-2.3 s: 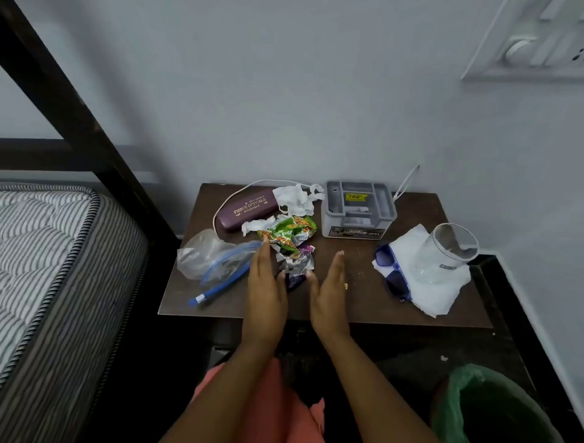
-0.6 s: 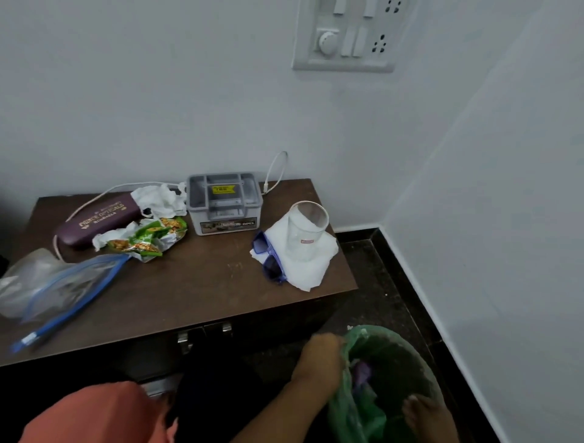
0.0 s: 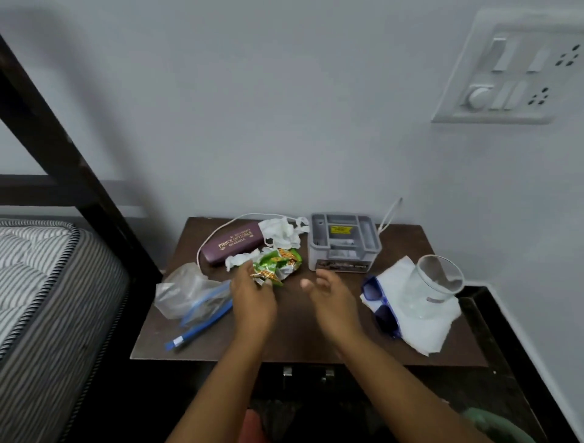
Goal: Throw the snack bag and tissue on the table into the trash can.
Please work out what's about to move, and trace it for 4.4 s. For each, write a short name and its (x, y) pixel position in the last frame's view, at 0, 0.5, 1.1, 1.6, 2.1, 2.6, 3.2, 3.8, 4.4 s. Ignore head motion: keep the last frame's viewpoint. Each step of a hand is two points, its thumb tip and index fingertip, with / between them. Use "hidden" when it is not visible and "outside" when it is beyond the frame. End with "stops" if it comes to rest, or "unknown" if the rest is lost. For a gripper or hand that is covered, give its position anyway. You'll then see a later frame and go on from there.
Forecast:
green snack bag: (276, 264) (270, 256) (487, 416) outside hidden hidden hidden hidden hidden
small twisted white tissue: (242, 259) (242, 259) (242, 259) (242, 259) (242, 259) (248, 259) (263, 251) (267, 279) (275, 267)
left hand: (264, 283)/(254, 260) (266, 290)/(264, 271) (458, 429)/(473, 408) outside (395, 324)/(405, 308) (233, 257)/(238, 246) (257, 241)/(256, 226) (266, 265)/(271, 257) (268, 252)/(279, 252)
right hand: (305, 280)/(314, 269) (275, 273)/(272, 273) outside outside (425, 381)/(424, 370) (253, 264)/(256, 250) (266, 247)/(257, 236) (281, 239)/(281, 226) (275, 265)/(269, 266)

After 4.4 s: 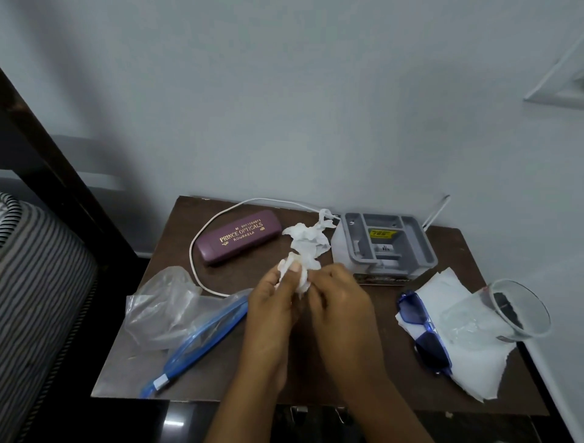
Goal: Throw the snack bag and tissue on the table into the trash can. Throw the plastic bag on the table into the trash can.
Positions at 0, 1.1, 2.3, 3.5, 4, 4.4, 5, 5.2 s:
small twisted white tissue: (292, 272) (288, 291) hidden hidden hidden hidden hidden hidden
crumpled white tissue: (308, 241) (304, 269) outside outside stops
clear plastic bag with blue zip: (182, 322) (182, 322) (182, 322) (182, 322) (182, 322) (195, 305) (347, 321) (525, 419)
left hand: (298, 263)/(310, 261) (290, 293)/(293, 272) outside outside/(575, 372) (125, 298)/(122, 300) (157, 317)/(164, 320) (353, 374)/(390, 375) outside
right hand: (306, 282)/(296, 280) (324, 271)/(311, 265) outside outside (240, 307)/(248, 317) (200, 337)/(204, 362) outside outside

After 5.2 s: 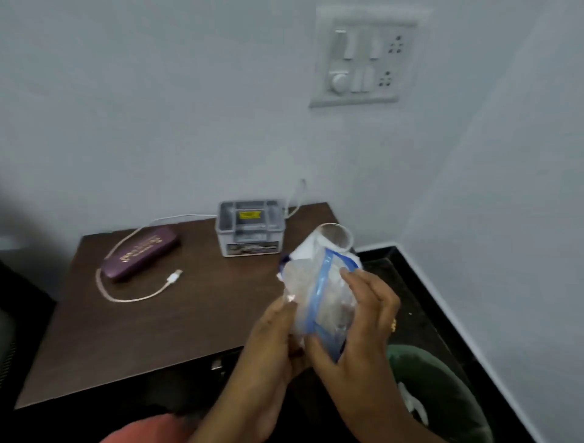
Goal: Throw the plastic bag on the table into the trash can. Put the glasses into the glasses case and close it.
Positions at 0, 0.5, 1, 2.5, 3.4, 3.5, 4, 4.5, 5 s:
clear plastic bag with blue zip: (319, 297) (449, 371) (433, 424) hidden hidden hidden hidden hidden hidden
blue sunglasses: (284, 265) (284, 265) (284, 265) (251, 281) (233, 281) stops
maroon glasses case: (140, 253) (140, 253) (140, 253) (140, 253) (150, 252) (150, 251) (166, 300) (193, 318) (179, 320)
left hand: (305, 299)/(324, 288) (440, 367)/(461, 374) (431, 391)/(431, 401) (220, 298)/(227, 272) (115, 284)/(120, 264) (115, 283)/(123, 260) (125, 338)/(112, 314) (152, 347)/(144, 321) (168, 342)/(147, 304)
right hand: (306, 331)/(334, 269) (440, 392)/(466, 356) (452, 433)/(456, 400) (278, 284)/(261, 274) (175, 237)/(184, 223) (173, 237)/(175, 230) (202, 294)/(197, 276) (231, 323)/(228, 305) (191, 363)/(187, 318)

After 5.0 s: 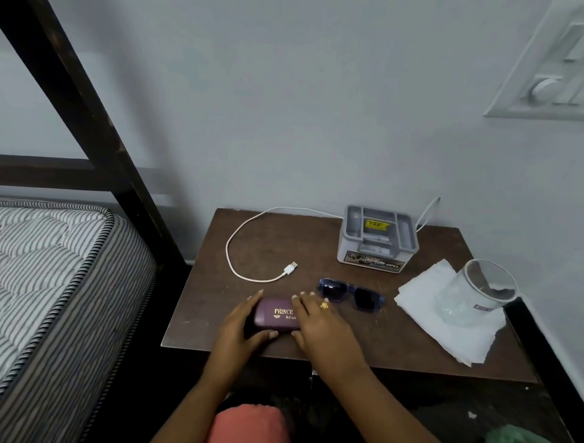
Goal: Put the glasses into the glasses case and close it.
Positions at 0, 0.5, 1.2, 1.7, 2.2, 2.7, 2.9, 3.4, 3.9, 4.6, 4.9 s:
blue sunglasses: (351, 294) (351, 294) (351, 294) (351, 294) (351, 294) (357, 294) (359, 295) (325, 275) (268, 309) stops
maroon glasses case: (287, 314) (285, 317) (291, 314) (285, 308) (267, 299) (269, 296) (269, 296) (269, 296) (269, 296) (269, 296) (274, 291)
left hand: (282, 336)/(265, 290) (276, 342)/(264, 297) (269, 342)/(257, 296) (264, 343)/(246, 288) (256, 349)/(221, 289) (323, 282)/(319, 256) (328, 281)/(322, 260) (281, 282)/(273, 247) (234, 314)/(232, 286) (248, 313)/(245, 283) (251, 313)/(246, 284)
right hand: (293, 361)/(295, 315) (304, 340)/(301, 319) (335, 296)/(328, 294) (326, 292)/(322, 299) (375, 310)/(371, 307) (382, 312)/(398, 306) (381, 314)/(394, 302) (364, 282)/(364, 267) (305, 304)/(301, 293) (305, 309)/(300, 298) (302, 313)/(296, 300)

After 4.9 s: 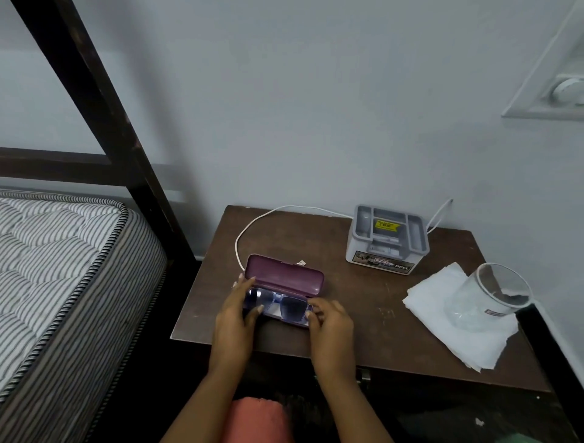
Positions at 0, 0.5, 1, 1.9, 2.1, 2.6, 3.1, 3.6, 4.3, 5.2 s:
blue sunglasses: (277, 304) (281, 307) (305, 319) hidden hidden hidden hidden hidden hidden hidden
maroon glasses case: (283, 288) (286, 290) (307, 304) (303, 311) (304, 311) (304, 311) (302, 311) (293, 266) (286, 234) (287, 235)
left hand: (260, 309)/(255, 280) (266, 309)/(248, 279) (293, 334)/(274, 274) (284, 330)/(269, 298) (276, 308)/(268, 297) (275, 309)/(268, 293) (275, 310)/(268, 294) (265, 268)/(258, 256) (265, 231)/(258, 227) (444, 352)/(444, 301)
right hand: (310, 312)/(305, 298) (311, 312)/(306, 298) (351, 304)/(355, 286) (342, 307)/(342, 299) (337, 313)/(345, 302) (337, 315)/(343, 305) (336, 316)/(343, 306) (326, 276)/(333, 261) (306, 229)/(320, 228) (446, 315)/(517, 315)

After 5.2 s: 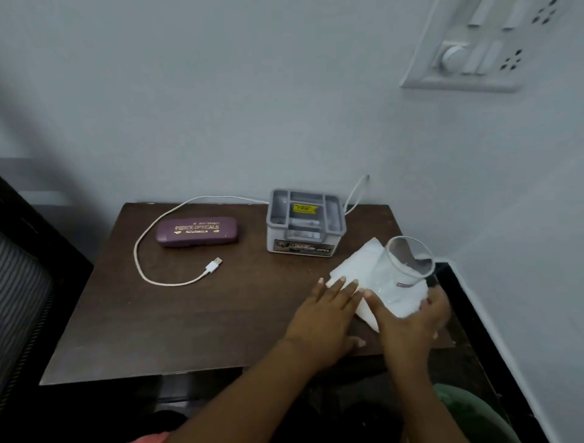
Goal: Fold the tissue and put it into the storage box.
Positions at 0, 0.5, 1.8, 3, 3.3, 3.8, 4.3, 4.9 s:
flat white tissue sheet: (376, 283) (368, 290) (279, 317) (281, 320) (281, 320) (267, 316) (245, 315) (245, 315)
left hand: (365, 332)/(363, 280) (376, 347)/(365, 293) (253, 345)/(257, 301) (289, 215)/(290, 219) (264, 230)/(256, 221) (249, 347)/(246, 317) (232, 307)/(229, 278) (233, 317)/(239, 305)
right hand: (364, 295)/(426, 284) (375, 282)/(417, 261) (367, 277)/(409, 252) (333, 241)/(343, 226) (318, 264)/(344, 238) (283, 320)/(285, 316) (285, 289)/(290, 273) (274, 285)/(274, 286)

